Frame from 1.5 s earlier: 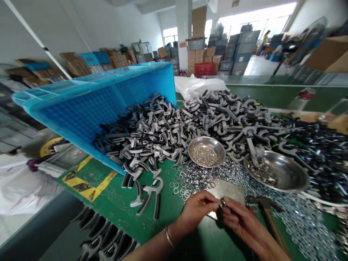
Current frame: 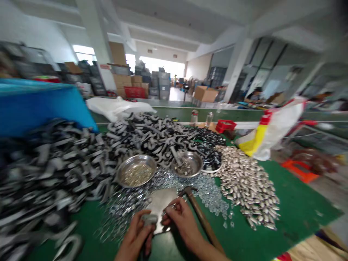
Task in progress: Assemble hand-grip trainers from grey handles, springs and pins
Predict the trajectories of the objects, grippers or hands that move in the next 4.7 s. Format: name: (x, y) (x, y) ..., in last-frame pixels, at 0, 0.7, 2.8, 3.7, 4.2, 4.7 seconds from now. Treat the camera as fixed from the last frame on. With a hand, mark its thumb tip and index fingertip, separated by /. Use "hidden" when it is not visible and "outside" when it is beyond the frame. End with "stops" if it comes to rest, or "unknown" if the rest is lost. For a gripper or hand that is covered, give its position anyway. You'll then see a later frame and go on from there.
grey and black grip handle with adjuster slot: (148, 223) (154, 243) (143, 227) (159, 219) (150, 227) (153, 228)
steel spring with cap: (170, 210) (164, 216) (137, 220) (151, 200) (142, 204) (143, 205)
left hand: (154, 220)/(150, 212) (159, 235)/(155, 226) (146, 221)/(143, 217) (156, 197)/(159, 203) (147, 202)/(151, 207) (149, 203)/(155, 208)
right hand: (168, 207)/(171, 208) (160, 220)/(162, 218) (149, 235)/(144, 223) (205, 165)/(207, 168) unknown

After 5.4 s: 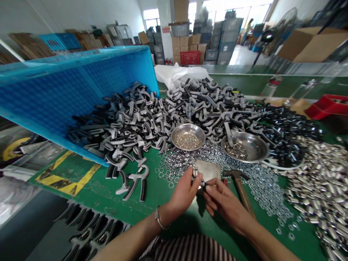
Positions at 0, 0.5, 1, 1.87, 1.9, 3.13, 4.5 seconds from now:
wooden-handled claw hammer: (245, 199) (245, 199) (245, 199) (245, 199) (245, 199) (251, 202) (249, 187)
grey and black grip handle with adjuster slot: (201, 192) (195, 190) (194, 192) (202, 200) (201, 198) (206, 178) (206, 179)
steel spring with cap: (195, 173) (194, 178) (190, 175) (200, 191) (198, 186) hidden hidden
black adjusting knob screw: (204, 186) (202, 188) (200, 190) (207, 198) (207, 195) hidden hidden
left hand: (201, 175)/(199, 178) (198, 178)/(196, 182) (195, 178)/(193, 183) (206, 189)/(206, 191) (204, 186)/(205, 188) (237, 152)/(238, 154) (216, 185)/(205, 161)
right hand: (208, 187)/(208, 192) (204, 181)/(202, 198) (197, 197)/(201, 197) (208, 188)/(206, 213) (207, 189)/(206, 209) (253, 212)/(249, 207) (249, 199)/(246, 202)

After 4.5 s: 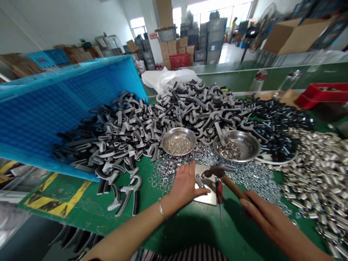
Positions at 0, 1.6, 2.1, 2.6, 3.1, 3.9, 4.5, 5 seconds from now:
grey and black grip handle with adjuster slot: (199, 183) (199, 193) (208, 190) (188, 208) (192, 210) (196, 221) (199, 184) (199, 184)
grey and black hooked grip handle: hidden hidden (167, 222) (173, 205) (197, 215) (202, 217) hidden hidden
steel spring with cap: hidden (211, 179) (220, 174) (193, 181) (195, 190) (207, 218) hidden hidden
left hand: (209, 189)/(197, 164) (167, 115)/(170, 115) (172, 214)/(170, 214) (175, 184)/(178, 189) (189, 188)/(190, 194) (208, 241)/(198, 207) (219, 151)/(218, 153) (222, 145)/(224, 148)
right hand: (241, 202)/(240, 205) (208, 178)/(205, 180) (214, 177)/(216, 183) (190, 184)/(194, 191) (194, 194)/(197, 200) (198, 218)/(191, 211) (228, 150)/(229, 144) (228, 145)/(231, 141)

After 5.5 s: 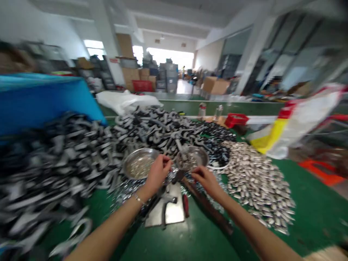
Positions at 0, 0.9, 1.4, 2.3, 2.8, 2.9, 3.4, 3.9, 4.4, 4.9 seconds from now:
wooden-handled claw hammer: (202, 202) (201, 203) (202, 196) (200, 193) (218, 197) stops
red-handled screwdriver: (186, 208) (186, 208) (186, 208) (186, 208) (186, 208) (183, 209) (181, 207) (174, 175) (169, 180) (160, 177)
grey and black hooked grip handle: hidden (168, 190) (165, 190) (165, 190) (173, 206) (173, 206) (170, 206) (170, 207) stops
left hand: (169, 163)/(169, 163) (157, 190)/(156, 194) (160, 192)/(159, 195) (165, 204)/(156, 183) (153, 202)/(151, 191) (163, 210)/(158, 195) stops
right hand: (191, 177)/(188, 177) (167, 182)/(169, 184) (188, 190)/(194, 191) (193, 197)/(195, 203) (186, 217)/(190, 214) (184, 221)/(189, 219) (179, 210)/(187, 212) (170, 179)/(173, 180) (164, 183)/(168, 185) (159, 181)/(161, 185)

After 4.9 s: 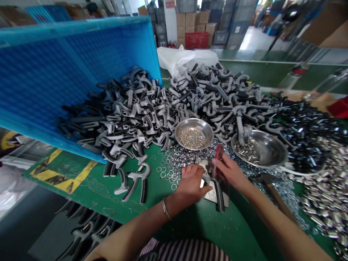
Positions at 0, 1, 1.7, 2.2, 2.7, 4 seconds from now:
red-handled screwdriver: (218, 157) (230, 171) (219, 169) (247, 181) hidden (251, 184)
left hand: (212, 188)/(207, 173) (213, 189)/(207, 173) (213, 188)/(206, 174) (201, 157)/(202, 156) (188, 138)/(189, 140) (190, 173)/(193, 175)
right hand: (216, 160)/(215, 164) (222, 173)/(224, 173) (214, 174)/(215, 173) (253, 185)/(253, 178) (194, 139)/(195, 135) (241, 204)/(239, 208)

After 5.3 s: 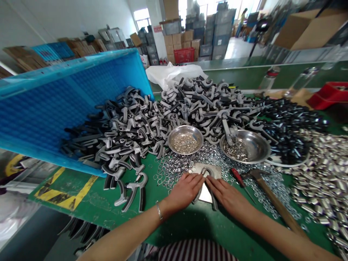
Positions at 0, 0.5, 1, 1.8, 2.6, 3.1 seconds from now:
wooden-handled claw hammer: (274, 201) (274, 201) (283, 204) (240, 197) (244, 201) (228, 181)
left hand: (200, 189)/(205, 179) (199, 186)/(205, 181) (181, 143)/(182, 146) (200, 166)/(201, 168) (202, 171)/(202, 171) (198, 180)/(196, 179)
right hand: (220, 192)/(205, 182) (243, 195)/(236, 183) (281, 214)/(287, 210) (233, 186)/(230, 199) (237, 191)/(232, 200) (221, 174)/(222, 181)

